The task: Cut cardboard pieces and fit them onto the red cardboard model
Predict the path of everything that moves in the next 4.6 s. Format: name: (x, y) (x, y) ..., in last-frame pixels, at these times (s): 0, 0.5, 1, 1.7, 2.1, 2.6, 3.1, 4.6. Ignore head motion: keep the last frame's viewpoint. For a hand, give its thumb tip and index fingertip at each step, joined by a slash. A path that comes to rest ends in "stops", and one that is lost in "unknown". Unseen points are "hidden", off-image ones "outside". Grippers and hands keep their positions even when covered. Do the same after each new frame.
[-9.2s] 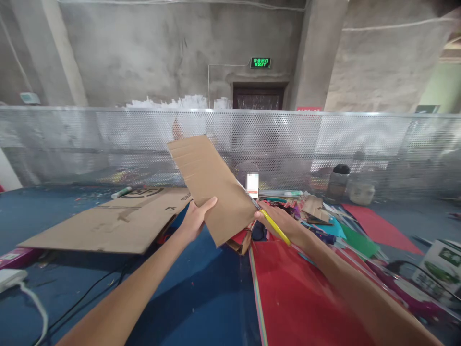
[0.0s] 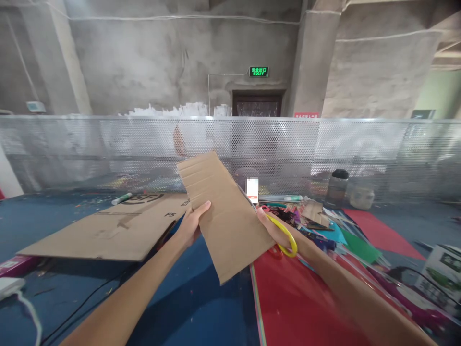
rectangular brown cardboard piece: (224, 214) (225, 215) (229, 221) (228, 219) (230, 221) (231, 222) (235, 225) (236, 232)
left hand: (213, 203)/(213, 198) (214, 204)/(215, 200) (219, 207)/(219, 203) (218, 207)/(218, 202) (220, 208)/(221, 204) (220, 208)/(221, 205) (224, 211)/(225, 208) (220, 209)/(221, 207)

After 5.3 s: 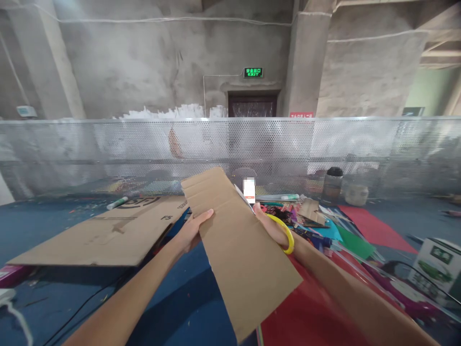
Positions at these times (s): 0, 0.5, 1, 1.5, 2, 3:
rectangular brown cardboard piece: (234, 240) (234, 242) (237, 246) (237, 246) stops
left hand: (215, 210)/(219, 207) (216, 211)/(219, 208) (218, 214)/(221, 211) (218, 214)/(221, 212) (221, 217)/(225, 216) (215, 210)/(224, 214)
right hand: (255, 203)/(232, 223) (255, 204)/(232, 221) (254, 203)/(232, 223) (255, 204)/(233, 220) (256, 203)/(236, 218) (257, 202)/(243, 223)

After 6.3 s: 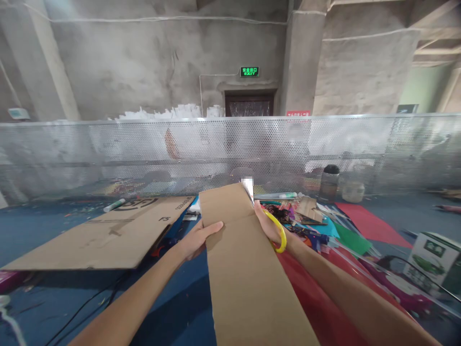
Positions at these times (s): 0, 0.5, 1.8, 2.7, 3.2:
rectangular brown cardboard piece: (243, 258) (242, 258) (189, 192) (192, 197) (196, 202)
yellow-handled scissors: (267, 215) (269, 214) (279, 235) (277, 240) (277, 246)
left hand: (225, 224)/(225, 219) (224, 223)/(225, 219) (164, 194)/(163, 192) (166, 197)/(164, 195) (169, 197)/(169, 193)
right hand: (253, 204)/(236, 215) (259, 197)/(237, 212) (280, 233)/(280, 231) (264, 237)/(273, 246) (244, 229)/(236, 221)

